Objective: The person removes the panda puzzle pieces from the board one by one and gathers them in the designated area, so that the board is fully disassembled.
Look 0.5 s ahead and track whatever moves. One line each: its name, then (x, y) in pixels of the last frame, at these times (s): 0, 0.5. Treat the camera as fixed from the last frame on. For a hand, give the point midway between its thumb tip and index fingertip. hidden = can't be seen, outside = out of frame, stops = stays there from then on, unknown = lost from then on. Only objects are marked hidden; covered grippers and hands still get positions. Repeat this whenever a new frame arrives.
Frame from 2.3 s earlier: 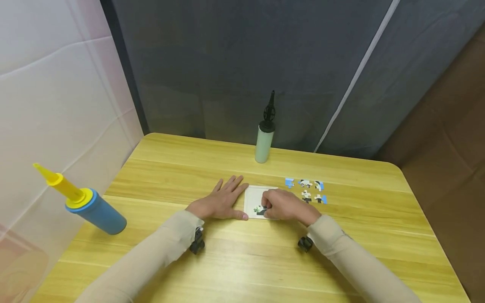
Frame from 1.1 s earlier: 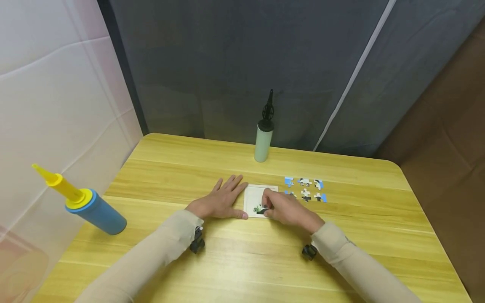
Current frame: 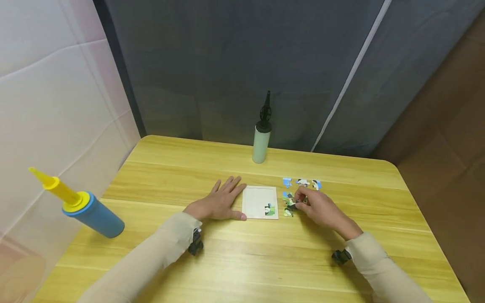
black and green edge puzzle piece: (292, 204) (304, 209)
right hand: (284, 203) (295, 206)

